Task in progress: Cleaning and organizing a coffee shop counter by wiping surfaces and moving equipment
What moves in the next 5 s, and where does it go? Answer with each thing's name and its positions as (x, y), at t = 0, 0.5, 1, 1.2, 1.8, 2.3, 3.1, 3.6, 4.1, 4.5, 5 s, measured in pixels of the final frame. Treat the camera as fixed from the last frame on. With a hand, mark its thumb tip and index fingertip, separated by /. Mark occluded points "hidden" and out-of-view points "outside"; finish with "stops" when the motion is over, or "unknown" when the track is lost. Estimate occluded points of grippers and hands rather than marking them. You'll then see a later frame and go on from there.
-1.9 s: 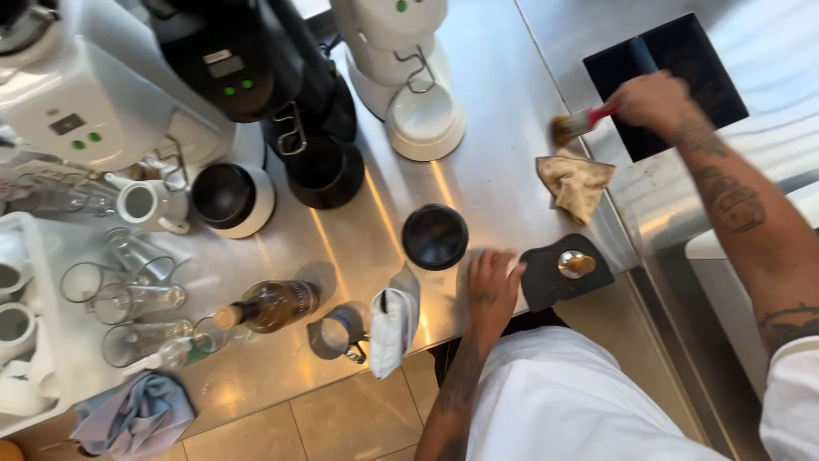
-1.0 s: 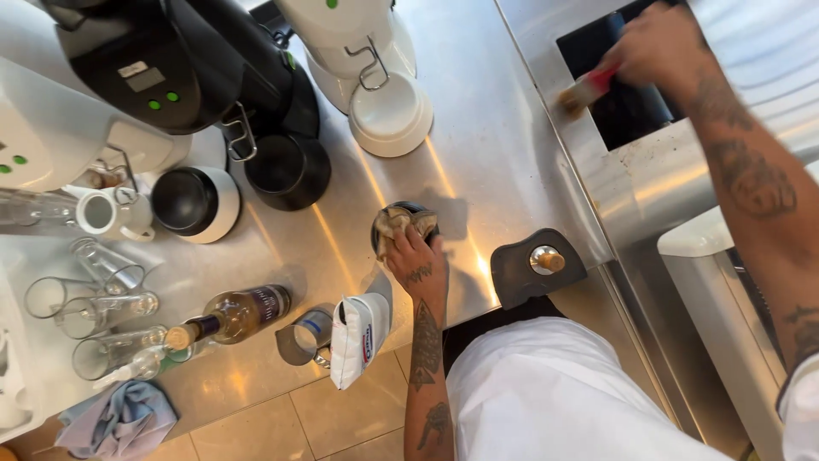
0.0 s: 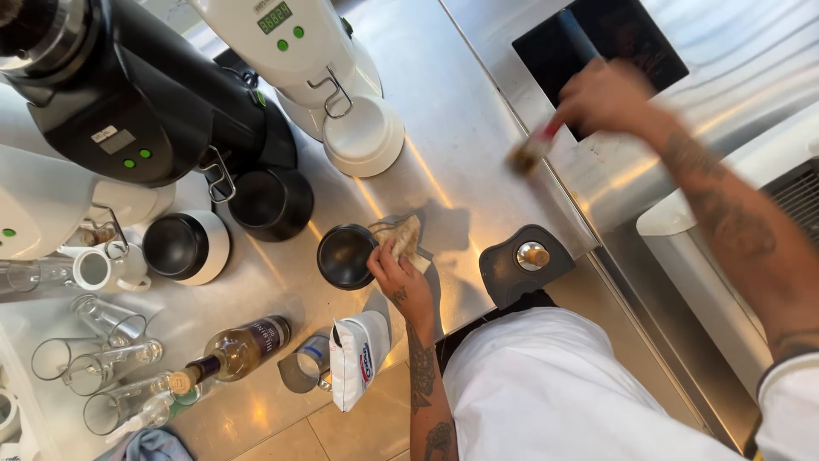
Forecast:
red-handled brush: (537, 145) (479, 142) (546, 15) (400, 76) (532, 76) (386, 66) (561, 36) (620, 140) (658, 132) (666, 117) (636, 50)
stained beige cloth: (401, 239) (417, 240) (423, 244) (425, 245) (425, 246) (397, 235) (406, 239) (413, 238) stops
left hand: (400, 258)/(393, 238) (416, 258)/(411, 238) (422, 264)/(418, 247) (426, 262)/(420, 244) (396, 111)/(330, 121) (441, 221)/(409, 216) (415, 259)/(410, 245) (417, 260)/(415, 240) (422, 263)/(420, 243) stops
right hand: (582, 117)/(556, 126) (518, 110)/(490, 119) (578, 9)/(561, 11) (438, 83)/(413, 80) (567, 80)/(547, 74) (420, 74)/(404, 71) (580, 27)/(576, 27) (661, 119)/(632, 122) (658, 99)/(656, 100) (653, 67)/(648, 75) (653, 39)/(656, 41)

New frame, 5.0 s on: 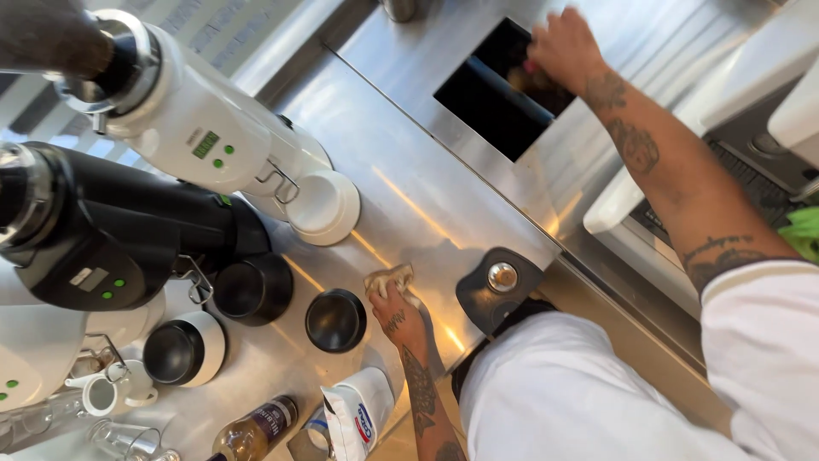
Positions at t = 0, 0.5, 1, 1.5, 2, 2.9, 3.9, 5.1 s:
red-handled brush: (532, 72) (576, 91) (590, 89) (550, 139) stops
stained beige cloth: (389, 280) (414, 278) (428, 258) (415, 283) outside outside (425, 385) (424, 370)
small clear spray bottle: outside outside outside outside outside outside (350, 271) (443, 208)
left hand: (398, 299)/(393, 282) (410, 278)/(401, 275) (413, 265)/(429, 260) (389, 312)/(386, 293) outside outside (411, 397)/(411, 374) (414, 375)/(417, 360)
right hand: (545, 58)/(549, 59) (605, 94)/(599, 90) (595, 110)/(609, 97) (404, 279)/(380, 254) outside outside (290, 296)/(317, 285) (393, 194)/(422, 193)

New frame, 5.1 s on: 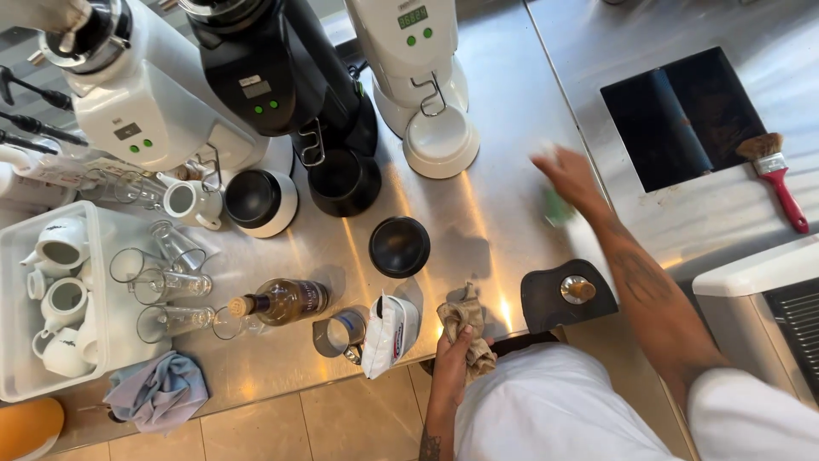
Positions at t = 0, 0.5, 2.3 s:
stained beige cloth: (467, 330) (459, 367) (378, 117)
small clear spray bottle: (555, 199) (500, 139) (469, 242)
left hand: (470, 327)/(472, 318) (463, 359)/(463, 349) (471, 305)/(475, 296)
right hand: (533, 158)/(560, 171) (468, 109)/(490, 120) (377, 156)/(378, 141)

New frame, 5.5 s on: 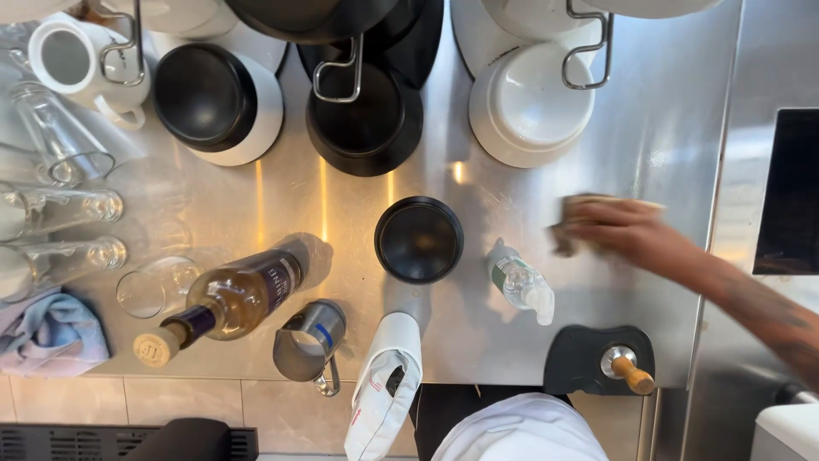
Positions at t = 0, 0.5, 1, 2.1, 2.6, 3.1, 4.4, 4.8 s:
stained beige cloth: (599, 218) (533, 191) hidden outside outside outside (798, 334) outside
round black dish: (418, 239) (430, 232) (561, 124) (552, 109) stops
small clear spray bottle: (520, 282) (520, 282) (520, 282) (540, 259) (536, 263) (676, 3) stops
left hand: outside/(336, 396) (438, 283)/(473, 216) (560, 176)/(621, 94) (620, 252)/(653, 243) (615, 259)/(609, 262) (732, 191)/(718, 200) outside outside
right hand: (592, 240)/(570, 224) (530, 229)/(508, 208) outside outside outside outside (805, 336)/outside outside

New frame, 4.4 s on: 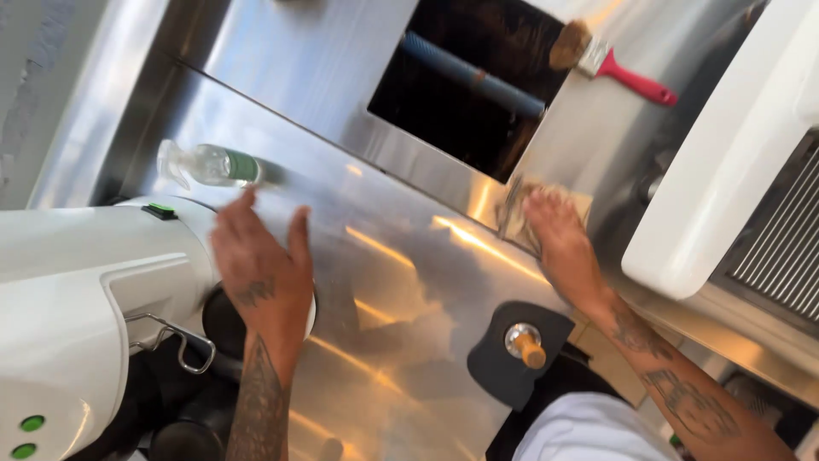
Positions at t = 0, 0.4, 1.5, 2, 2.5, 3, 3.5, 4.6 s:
stained beige cloth: (540, 213) (549, 142) (519, 255) (555, 292) (480, 296) (276, 97) (237, 26) hidden
white milk carton: outside outside outside outside (376, 452) (338, 350) (277, 132) hidden
left hand: (309, 200)/(260, 183) (430, 287)/(410, 262) unknown
right hand: (548, 205)/(528, 178) (537, 168)/(527, 145) (510, 260)/(503, 246) (529, 277)/(519, 262) (490, 305)/(464, 301) (272, 120)/(255, 114) (269, 28)/(214, 20) unknown

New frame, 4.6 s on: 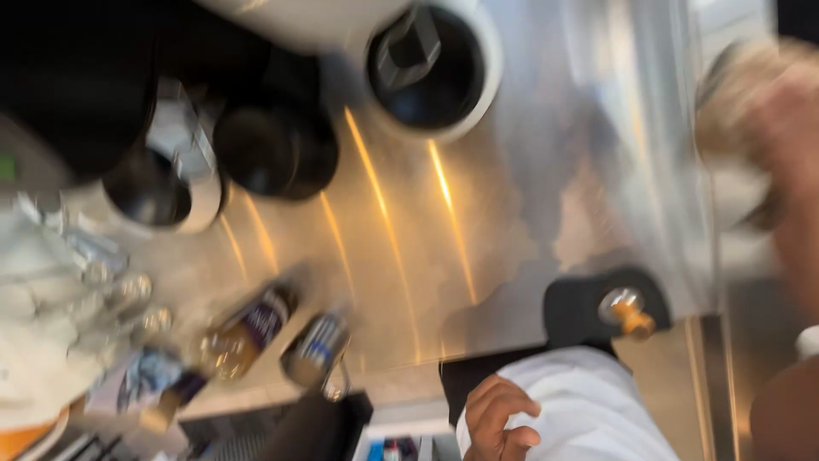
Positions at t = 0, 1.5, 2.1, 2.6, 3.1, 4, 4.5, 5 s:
stained beige cloth: hidden (349, 334) (384, 340) (424, 304) (388, 364) (500, 370) stops
steel milk pitcher: (315, 351) (266, 434) (198, 428) (172, 380) (275, 424) (794, 268) (809, 272) (809, 272)
left hand: (532, 442)/(535, 409) outside outside (139, 447)/(155, 446) outside (801, 293)/(777, 279) outside (613, 30)/outside

